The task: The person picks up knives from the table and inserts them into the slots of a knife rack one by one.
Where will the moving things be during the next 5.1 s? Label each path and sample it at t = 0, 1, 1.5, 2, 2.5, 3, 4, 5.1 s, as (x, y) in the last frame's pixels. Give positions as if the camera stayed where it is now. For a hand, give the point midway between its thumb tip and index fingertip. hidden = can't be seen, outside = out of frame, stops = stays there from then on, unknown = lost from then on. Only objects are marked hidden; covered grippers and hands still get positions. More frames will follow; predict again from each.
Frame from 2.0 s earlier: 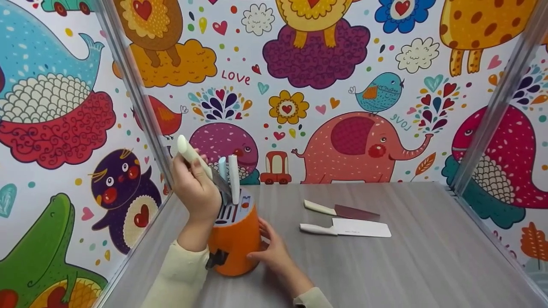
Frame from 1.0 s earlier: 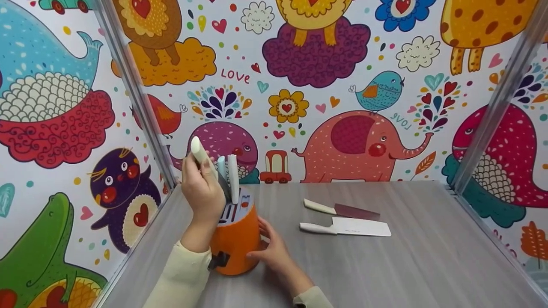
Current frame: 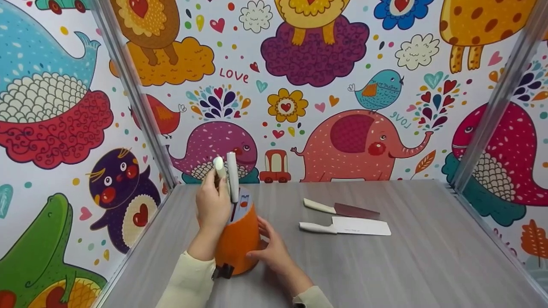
white cleaver with white handle: (344, 226) (344, 226) (344, 226) (344, 226) (344, 226) (344, 226) (348, 235) (328, 214)
left hand: (222, 176) (208, 209) (214, 218) stops
right hand: (250, 236) (250, 235) (251, 237) (254, 240) (300, 228) (320, 232) (325, 243) (325, 208)

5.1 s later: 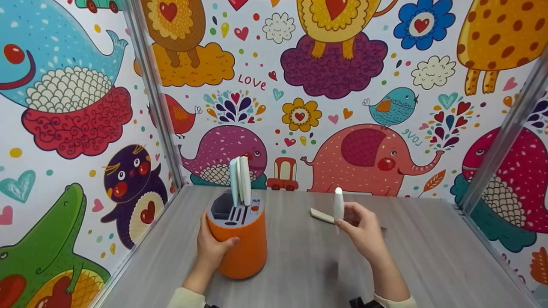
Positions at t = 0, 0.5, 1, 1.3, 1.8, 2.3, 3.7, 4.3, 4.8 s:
white cleaver with white handle: (338, 224) (317, 233) (290, 251) (281, 260) (277, 262) (271, 261) (236, 196) (231, 172) (233, 164)
left hand: (225, 223) (209, 213) (222, 221) (260, 234) (279, 244) (274, 240) (233, 178) (226, 150) (228, 140)
right hand: (335, 219) (315, 224) (287, 241) (276, 248) (270, 251) (280, 241) (255, 240) stops

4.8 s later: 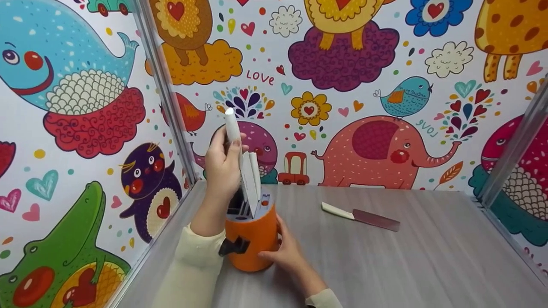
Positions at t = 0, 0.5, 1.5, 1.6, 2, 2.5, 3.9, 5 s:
white cleaver with white handle: (241, 161) (244, 170) (245, 176) (245, 176) (248, 176) (246, 177) (247, 187) (253, 194)
left hand: (237, 136) (241, 147) (242, 156) (243, 156) (246, 157) (244, 158) (249, 180) (256, 191)

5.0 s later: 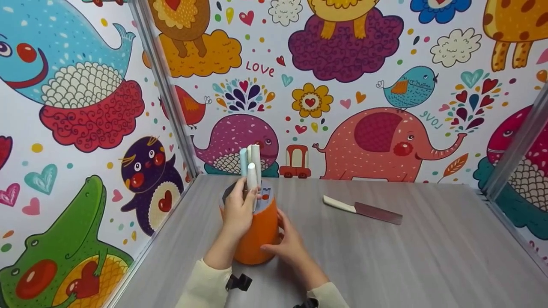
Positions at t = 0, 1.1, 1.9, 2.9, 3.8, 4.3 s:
cream-handled knife with dark rectangular blade: (361, 209) (361, 209) (361, 209) (358, 225) (339, 196) (320, 205)
left hand: (255, 184) (235, 215) stops
right hand: (266, 227) (267, 228) (329, 215) (341, 227) (338, 200) (318, 202)

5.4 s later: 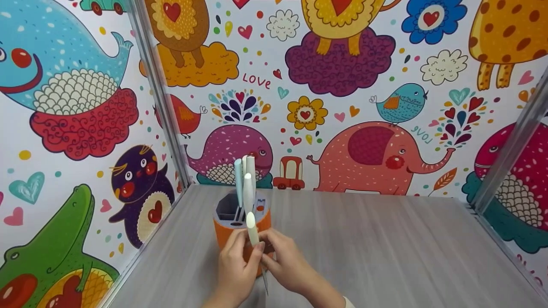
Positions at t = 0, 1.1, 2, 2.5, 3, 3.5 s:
cream-handled knife with dark rectangular blade: (257, 250) (238, 229) (208, 181) (217, 175) (223, 177) (229, 189)
left hand: (259, 240) (240, 219) (200, 162) (212, 157) (220, 164) (227, 181)
right hand: (250, 251) (269, 233) (262, 239) stops

